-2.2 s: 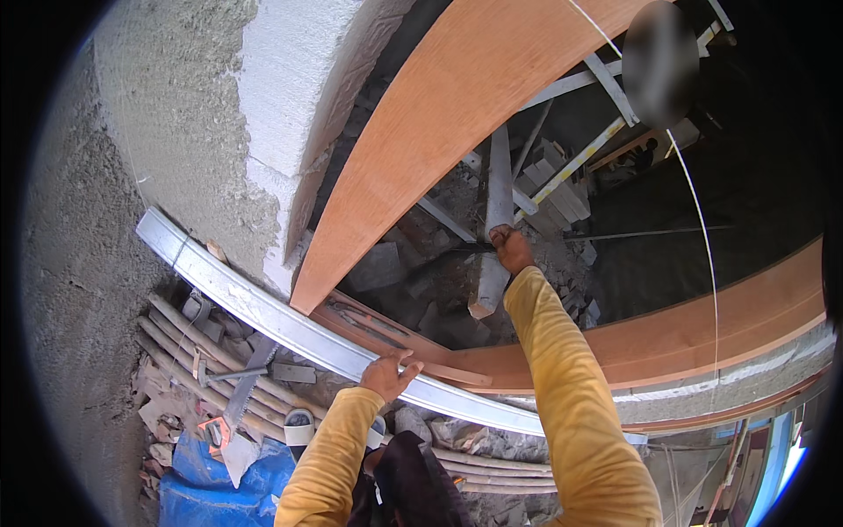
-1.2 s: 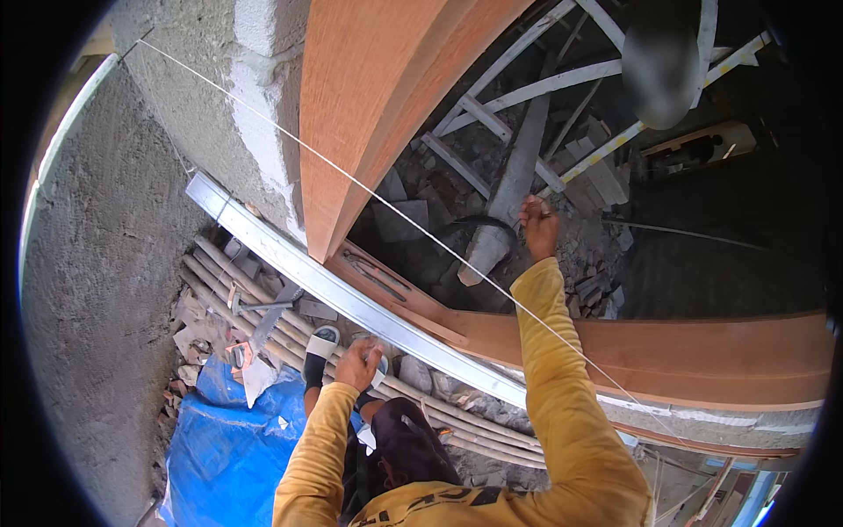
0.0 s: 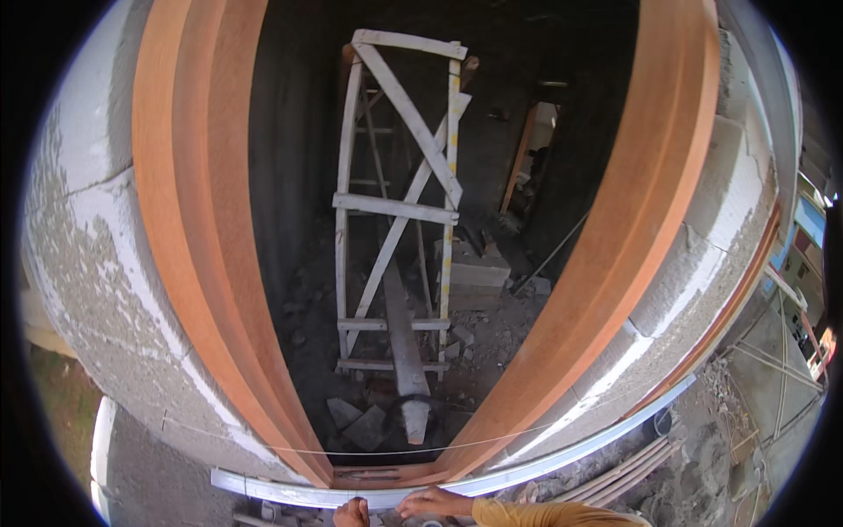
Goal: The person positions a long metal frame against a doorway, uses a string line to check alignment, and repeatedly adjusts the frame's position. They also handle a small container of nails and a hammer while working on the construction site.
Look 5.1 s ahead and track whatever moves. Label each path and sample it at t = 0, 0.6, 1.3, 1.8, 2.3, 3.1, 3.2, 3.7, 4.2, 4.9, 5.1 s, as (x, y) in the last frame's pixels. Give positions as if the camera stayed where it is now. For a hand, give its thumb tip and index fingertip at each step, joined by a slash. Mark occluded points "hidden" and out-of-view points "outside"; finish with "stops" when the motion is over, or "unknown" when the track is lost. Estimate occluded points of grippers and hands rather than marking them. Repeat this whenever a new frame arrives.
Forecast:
thin metal tie wire: hidden hidden (750, 345) (736, 279) (757, 277) (645, 404) (631, 415) (570, 452) (566, 487) (543, 496) (534, 515)
left hand: (372, 495)/(369, 495) (385, 475)/(380, 468) (565, 475)/(577, 448) (735, 373)/(778, 345) (697, 240)/(711, 230) outside/(444, 520) outside/(465, 524) (527, 487)/(525, 476) (520, 508)/(529, 493) (502, 523)/(505, 511) (487, 523)/(487, 512)
right hand: (416, 501)/(406, 506) (554, 487)/(539, 481) (723, 369)/(723, 351) (757, 349)/(765, 327) (776, 330)/(772, 316) (671, 433)/(670, 422) (634, 450)/(631, 441) (612, 444)/(607, 436) (600, 487)/(599, 486) (574, 488)/(569, 486) (579, 501)/(568, 501)

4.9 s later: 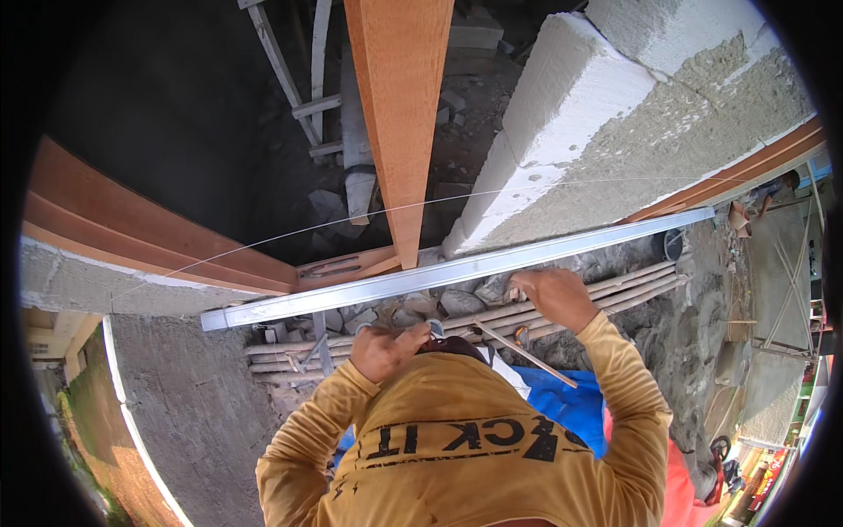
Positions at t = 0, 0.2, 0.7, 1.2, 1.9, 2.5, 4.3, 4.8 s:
thin metal tie wire: (474, 306) (453, 335) (481, 285) (475, 296) hidden hidden hidden hidden
left hand: (417, 337)/(420, 320) (406, 332)/(406, 317) (415, 333)/(419, 317) (408, 322)/(409, 306) (307, 317)/(300, 314) (320, 305)/(317, 303) unknown
right hand: (518, 303)/(514, 297) (506, 336)/(493, 330) (520, 270)/(522, 272) (507, 300)/(513, 303) (586, 318)/(588, 314) (594, 337)/(593, 337) unknown

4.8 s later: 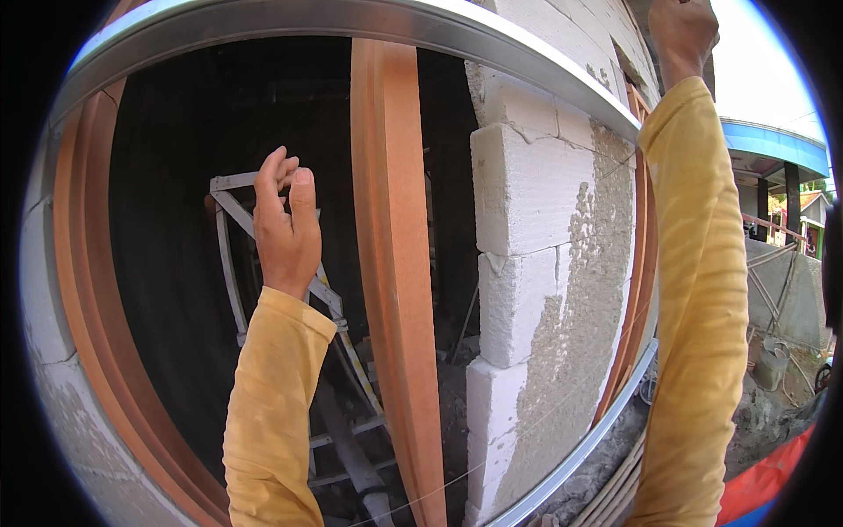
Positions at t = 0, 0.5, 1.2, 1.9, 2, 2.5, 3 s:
thin metal tie wire: (630, 155) (425, 153) (323, 75) (350, 52) (356, 49) (397, 88) (474, 69)
left hand: (304, 175)/(283, 152) (333, 164)/(300, 158) (284, 111)/(296, 112) (338, 57)/(345, 66) (343, 48)/(350, 58) (391, 44)/(410, 51) (429, 25)/(448, 34)
right hand: outside (519, 14)/(519, 21) (515, 9)/(520, 15) outside/(506, 6) outside/(512, 5) (497, 9)/(486, 33) (496, 79)/(478, 76)

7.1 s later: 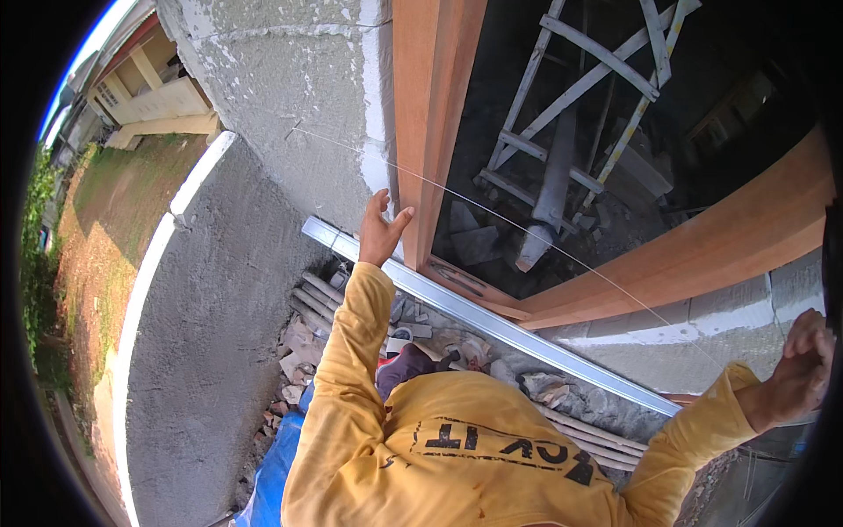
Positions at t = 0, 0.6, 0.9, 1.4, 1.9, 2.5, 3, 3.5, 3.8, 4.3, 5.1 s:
left hand: (409, 212)/(384, 192) (425, 222)/(418, 197) (416, 217)/(414, 200) (375, 226)/(377, 226) (425, 238)/(406, 220) (440, 234)/(417, 218) (434, 234)/(417, 222) (436, 235)/(418, 223) (431, 238)/(413, 229) (391, 227)/(394, 211) unknown

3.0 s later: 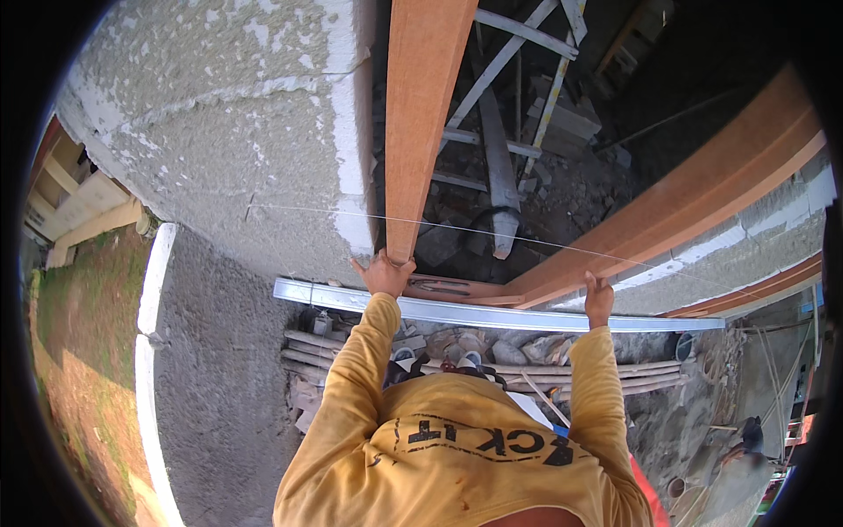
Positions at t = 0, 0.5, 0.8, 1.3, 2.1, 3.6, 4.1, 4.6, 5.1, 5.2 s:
left hand: (410, 263)/(387, 257) (412, 263)/(388, 257) (406, 267)/(384, 264) (376, 277)/(370, 259) unknown

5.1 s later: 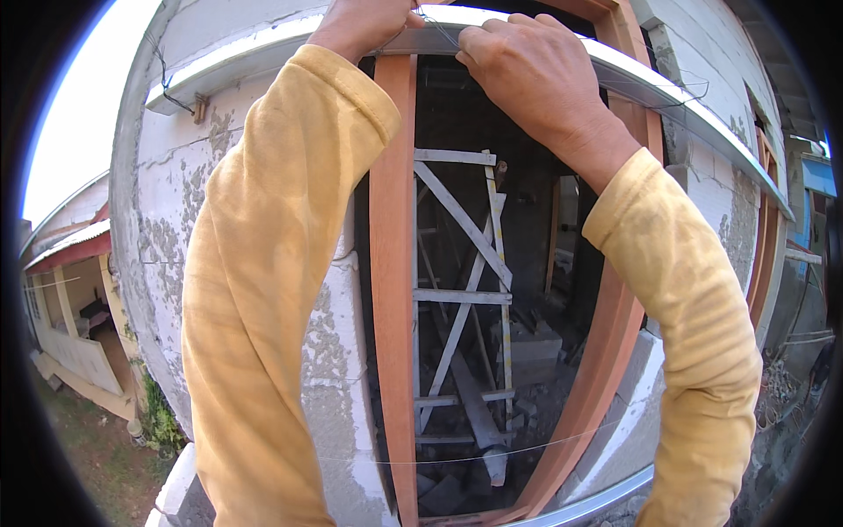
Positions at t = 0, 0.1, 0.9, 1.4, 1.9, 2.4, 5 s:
thin metal tie wire: (432, 22) (429, 13) outside (419, 6) (411, 6) (425, 0) hidden
left hand: outside outside/(397, 1) outside outside/(387, 5) outside/(381, 14) outside/(375, 25) unknown
right hand: (467, 52)/(485, 47) (483, 32)/(496, 30) outside/(458, 3) outside/(427, 4) outside outside unknown

